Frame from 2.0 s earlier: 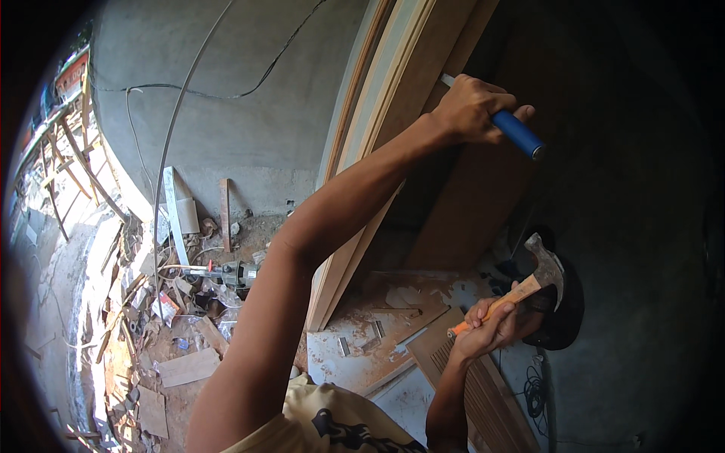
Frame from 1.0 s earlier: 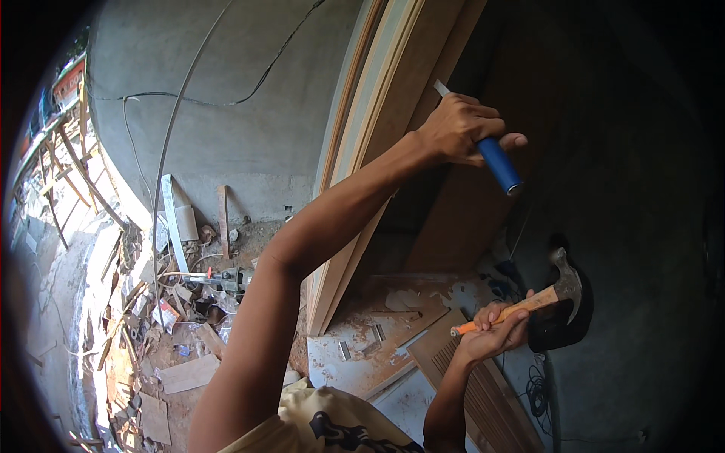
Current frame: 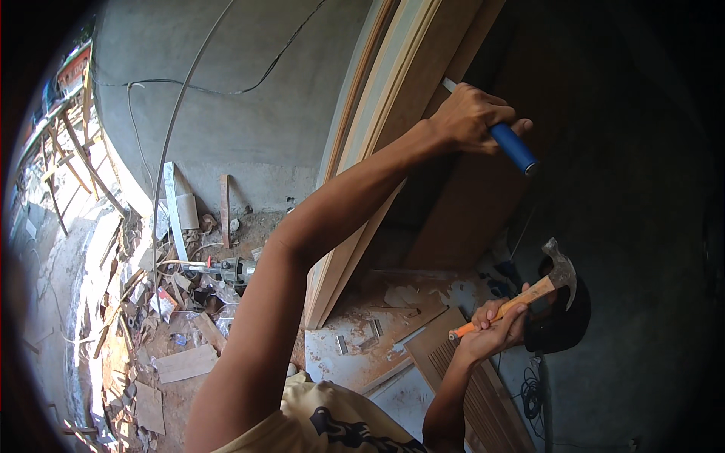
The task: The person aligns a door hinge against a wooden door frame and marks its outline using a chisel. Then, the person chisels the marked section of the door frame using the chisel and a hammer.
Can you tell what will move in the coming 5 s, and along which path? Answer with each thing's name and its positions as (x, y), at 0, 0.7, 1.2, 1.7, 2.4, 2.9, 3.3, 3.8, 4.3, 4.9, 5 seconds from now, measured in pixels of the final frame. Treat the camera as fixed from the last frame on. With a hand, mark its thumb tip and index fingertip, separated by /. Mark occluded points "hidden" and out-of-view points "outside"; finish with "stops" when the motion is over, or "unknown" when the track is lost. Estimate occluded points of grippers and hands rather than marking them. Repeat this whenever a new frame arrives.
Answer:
blue-handled chisel: (493, 127) (495, 121) (463, 145) (519, 67) (519, 58) (520, 61) (521, 62) (522, 72) (525, 67) (517, 79) (478, 97)
claw hammer with orange wooden handle: (527, 297) (534, 237) (532, 318) (526, 324) (527, 326) (526, 322) (526, 320) (526, 316) (600, 248) (568, 281) (528, 308)
left hand: (526, 126)/(485, 127) (529, 125)/(490, 125) (498, 148)/(460, 138) (547, 74)/(528, 70) (549, 64)/(524, 61) (548, 70)/(526, 65) (556, 69)/(520, 64) (550, 78)/(529, 75) (552, 74)/(534, 70) (540, 91)/(510, 82) (510, 118)/(482, 100)
right hand: (527, 303)/(522, 279) (542, 293)/(535, 262) (526, 325)/(533, 296) (527, 327)/(525, 304) (531, 329)/(529, 308) (527, 326)/(527, 305) (526, 324)/(526, 304) (528, 319)/(525, 297) (587, 241)/(587, 206) (561, 282)/(565, 251) (525, 310)/(524, 283)

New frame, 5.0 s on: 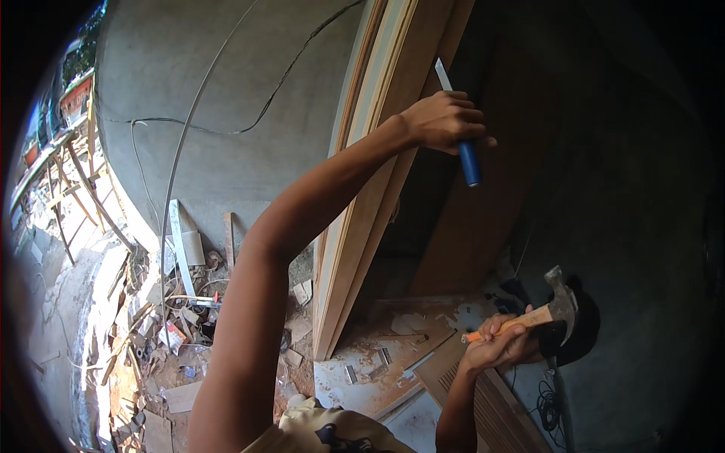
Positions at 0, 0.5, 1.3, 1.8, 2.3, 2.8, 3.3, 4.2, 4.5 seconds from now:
blue-handled chisel: (460, 127) (398, 311) (445, 219) (470, 161) (474, 170) (457, 167) (455, 158) (444, 149) (445, 148)
claw hammer with orange wooden handle: (527, 320) (434, 380) (446, 382) (448, 331) (452, 328) (446, 321) (447, 303) (433, 261) (426, 260)
left hand: (492, 143)/(463, 129) (418, 319)/(400, 317) (474, 238)/(453, 225) (478, 196)/(475, 172) (490, 194)/(482, 178) (482, 199)/(456, 172) (484, 165)/(464, 162) (476, 149)/(441, 149) (474, 149)/(440, 148)
right hand: (523, 323)/(521, 298) (435, 387)/(430, 382) (446, 390)/(440, 389) (444, 339)/(437, 333) (447, 334)/(436, 338) (453, 325)/(433, 332) (442, 308)/(432, 286) (428, 273)/(417, 260) (413, 255)/(411, 253)

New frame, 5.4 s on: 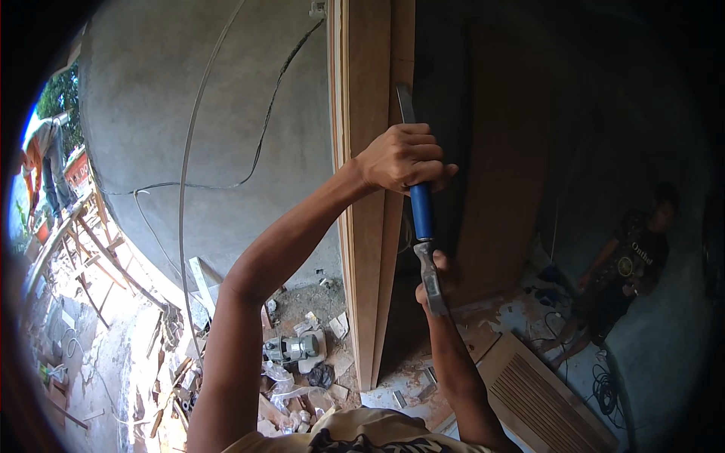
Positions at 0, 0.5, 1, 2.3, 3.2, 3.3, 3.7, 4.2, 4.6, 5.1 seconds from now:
blue-handled chisel: (417, 166) (420, 165) (412, 164) (404, 158) (401, 160) (399, 157) (403, 158) (407, 158) (406, 157) (396, 154)
claw hammer with orange wooden handle: (433, 283) (435, 293) (433, 282) (437, 253) (431, 288) (431, 284) (434, 288) (442, 258) (439, 263) (434, 286)
left hand: (454, 166)/(419, 172) (454, 168)/(419, 171) (446, 161)/(411, 167) (431, 172)/(412, 164) (430, 177)/(406, 170) (426, 178)/(405, 168) (435, 180)/(405, 167) (440, 177)/(408, 165) (439, 177)/(406, 165) (431, 181)/(404, 168)
right hand: (426, 273)/(428, 269) (429, 272)/(432, 273) (432, 261)/(434, 258) (429, 249)/(451, 244) (415, 290)/(447, 269) (417, 289)/(448, 267) (423, 296)/(452, 269) (445, 248)/(461, 250) (440, 252)/(457, 252) (425, 292)/(454, 264)

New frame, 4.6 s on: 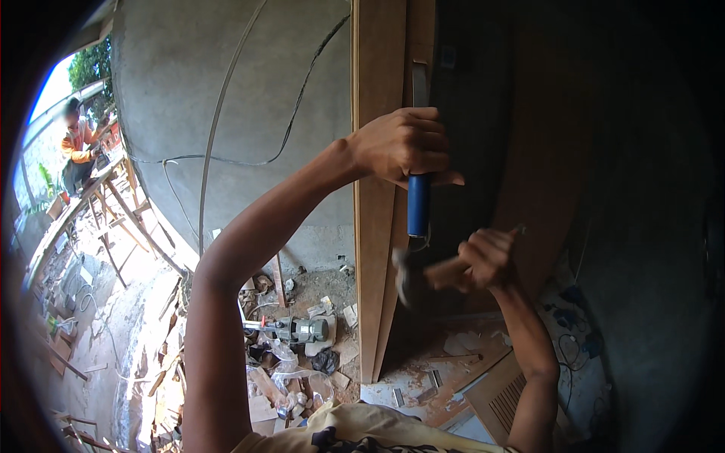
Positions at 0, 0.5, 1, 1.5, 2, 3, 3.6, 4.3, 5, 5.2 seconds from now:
blue-handled chisel: (420, 153) (411, 149) (416, 155) (414, 154) (416, 153) (416, 151) (417, 142) (372, 100) (405, 164) (444, 162)
claw hammer with orange wooden handle: (447, 271) (438, 295) (443, 295) (445, 294) (441, 281) (442, 275) (434, 317) (429, 348) (434, 366) (443, 355)
left hand: (454, 179)/(419, 161) (446, 182)/(418, 164) (447, 189)/(418, 168) (448, 183)/(415, 165) (450, 179)/(419, 164) (436, 164)/(433, 157) (423, 168)/(423, 160) (416, 103)/(408, 85) (446, 169)/(416, 149) (472, 192)/(445, 164)
right hand: (450, 259)/(467, 262) (426, 299)/(463, 274) (431, 287)/(468, 266) (452, 260)/(471, 260) (435, 269)/(465, 251) (431, 279)/(462, 261) (418, 318)/(445, 309) (417, 346)/(437, 344) (421, 360)/(433, 369) (434, 350)/(446, 366)

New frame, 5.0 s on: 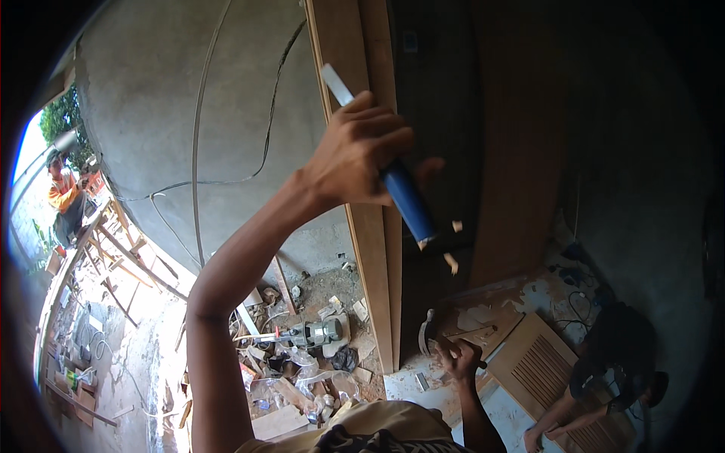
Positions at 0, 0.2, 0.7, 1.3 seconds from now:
blue-handled chisel: (383, 159) (421, 149) (418, 148) (435, 149)
claw hammer with orange wooden handle: (449, 345) (456, 333) (476, 306) (471, 290)
left hand: (423, 157)/(391, 143) (452, 174)/(422, 151) (445, 173)/(420, 150) (457, 170)/(434, 153)
right hand: (435, 342)/(449, 348) (446, 330)/(460, 343) (461, 302)/(459, 310) (478, 309)/(458, 269)

